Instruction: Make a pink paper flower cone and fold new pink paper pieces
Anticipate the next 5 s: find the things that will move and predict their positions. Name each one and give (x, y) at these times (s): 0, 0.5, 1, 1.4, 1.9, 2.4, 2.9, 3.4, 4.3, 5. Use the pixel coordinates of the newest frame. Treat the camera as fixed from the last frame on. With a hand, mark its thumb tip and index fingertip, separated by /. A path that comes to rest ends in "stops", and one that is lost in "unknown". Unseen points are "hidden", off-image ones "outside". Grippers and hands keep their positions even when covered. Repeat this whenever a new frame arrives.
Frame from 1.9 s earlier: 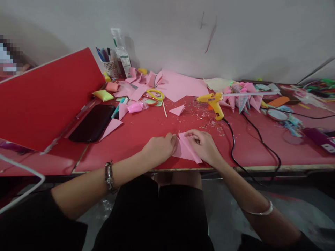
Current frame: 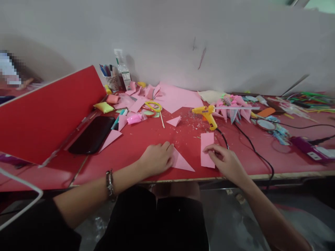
pink origami paper square: (180, 161) (179, 160) (178, 160) (179, 165) (165, 162) (170, 175) (167, 163) stops
pink rectangular paper strip: (208, 149) (168, 110) hidden hidden hidden hidden hidden hidden hidden hidden
left hand: (171, 157)/(171, 148) (177, 168)/(175, 145) (176, 171)/(174, 146) (171, 172)/(182, 145) (159, 180)/(168, 159) (157, 181)/(165, 171) (155, 169)/(158, 168) (157, 162)/(147, 171) (155, 160)/(147, 168) (149, 170)/(163, 158)
right hand: (208, 152)/(203, 154) (173, 113)/(166, 112) (148, 105)/(142, 97) (158, 122)/(154, 118) (177, 159)/(171, 163) (190, 175)/(183, 179) (180, 168)/(181, 176) (178, 161)/(183, 170) (180, 157)/(184, 168) (185, 152)/(190, 160)

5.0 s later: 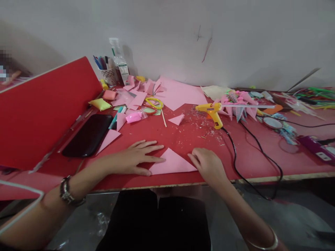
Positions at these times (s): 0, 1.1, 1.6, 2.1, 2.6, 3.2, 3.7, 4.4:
pink origami paper square: (172, 163) (168, 164) (171, 164) (171, 164) (169, 179) (170, 190) (190, 165) (163, 157)
left hand: (151, 175)/(166, 161) (148, 177)/(166, 159) (148, 177)/(165, 158) (148, 176)/(162, 153) (165, 186)/(171, 170) (171, 165)/(163, 174) (137, 151)/(135, 159) (159, 152)/(148, 158)
right hand: (190, 154)/(194, 162) (169, 194)/(168, 177) (194, 182)/(189, 176) (200, 174)/(194, 162) (178, 188)/(174, 185) (175, 170)/(188, 184) (208, 150)/(218, 170) (169, 155)/(164, 152)

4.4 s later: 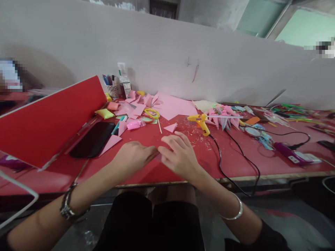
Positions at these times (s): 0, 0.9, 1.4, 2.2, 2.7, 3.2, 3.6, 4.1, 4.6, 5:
pink origami paper square: (159, 155) (154, 130) (160, 115) (161, 128) (152, 126) (151, 123) (154, 123) (153, 121) (156, 122) (156, 122)
left hand: (155, 151)/(146, 157) (140, 128)/(134, 140) (155, 126)/(152, 131) (163, 141)/(156, 117) (147, 127)/(147, 127) (144, 119)/(147, 122) (152, 126)/(151, 128) (153, 126)/(152, 126) (156, 129)/(155, 132) (155, 129)/(155, 134)
right hand: (163, 152)/(159, 151) (177, 137)/(177, 126) (163, 119)/(162, 115) (160, 132)/(164, 118) (163, 128)/(161, 119) (158, 132)/(157, 129) (165, 124)/(167, 132) (159, 128)/(159, 132) stops

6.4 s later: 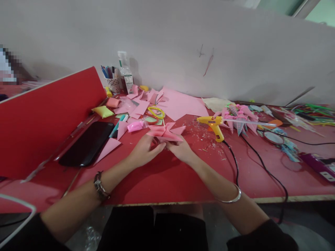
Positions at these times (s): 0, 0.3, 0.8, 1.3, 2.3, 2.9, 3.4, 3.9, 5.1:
pink origami paper square: (163, 133) (162, 133) (161, 134) (166, 132) (170, 128) (166, 135) (164, 143) (164, 143) (162, 146)
left hand: (163, 142)/(163, 140) (163, 137)/(163, 142) (164, 139)/(162, 142) (164, 142)/(160, 135) (159, 134)/(158, 135) (160, 138)/(157, 138) (159, 136)/(158, 139) (160, 136)/(160, 139) (161, 136)/(162, 139)
right hand: (161, 141)/(159, 140) (159, 142)/(160, 146) (166, 136)/(167, 124) (168, 131)/(168, 133) (171, 132)/(174, 120) (169, 133)/(165, 127) (165, 134)/(166, 136) (164, 135)/(163, 138) (164, 136)/(165, 139)

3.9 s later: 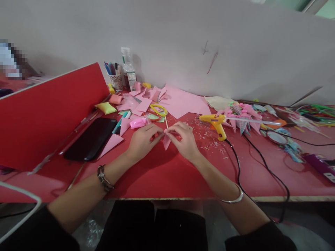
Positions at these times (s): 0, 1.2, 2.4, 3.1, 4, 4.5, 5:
pink origami paper square: (166, 139) (164, 142) (167, 137) (164, 137) (165, 136) (160, 133) (161, 137)
left hand: (162, 133)/(162, 136) (163, 133)/(164, 136) (165, 138)/(165, 143) (167, 140)/(163, 147) (166, 134)/(163, 141) (162, 129)/(162, 135) (160, 130)/(157, 138)
right hand: (166, 132)/(166, 135) (167, 133)/(167, 136) (168, 131)/(167, 133) (166, 134)/(167, 138) (169, 129)/(172, 138) (165, 138)/(163, 127) (165, 140)/(163, 137)

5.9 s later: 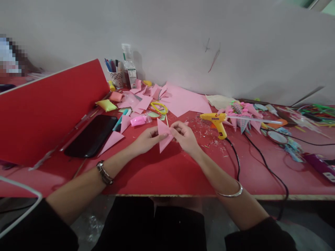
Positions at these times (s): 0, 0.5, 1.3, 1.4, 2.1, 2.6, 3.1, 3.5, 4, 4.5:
pink origami paper square: (164, 135) (163, 135) (160, 129) (160, 129) (163, 132) (162, 131) (162, 133) (160, 138) (160, 139) (157, 139)
left hand: (168, 135)/(170, 135) (166, 134)/(167, 136) (162, 133)/(161, 141) (161, 133)/(163, 141) (164, 136)/(169, 144) (167, 135)/(161, 147) (168, 140)/(164, 149) (167, 136)/(160, 145) (162, 127)/(156, 137) (158, 121)/(149, 136)
right hand: (168, 129)/(171, 132) (168, 129)/(169, 140) (168, 132)/(169, 136) (168, 131)/(168, 135) (169, 128)/(172, 133) (168, 131)/(168, 129) (165, 134)/(169, 138) (163, 135)/(167, 140) (163, 136)/(168, 139) (162, 139)/(164, 142)

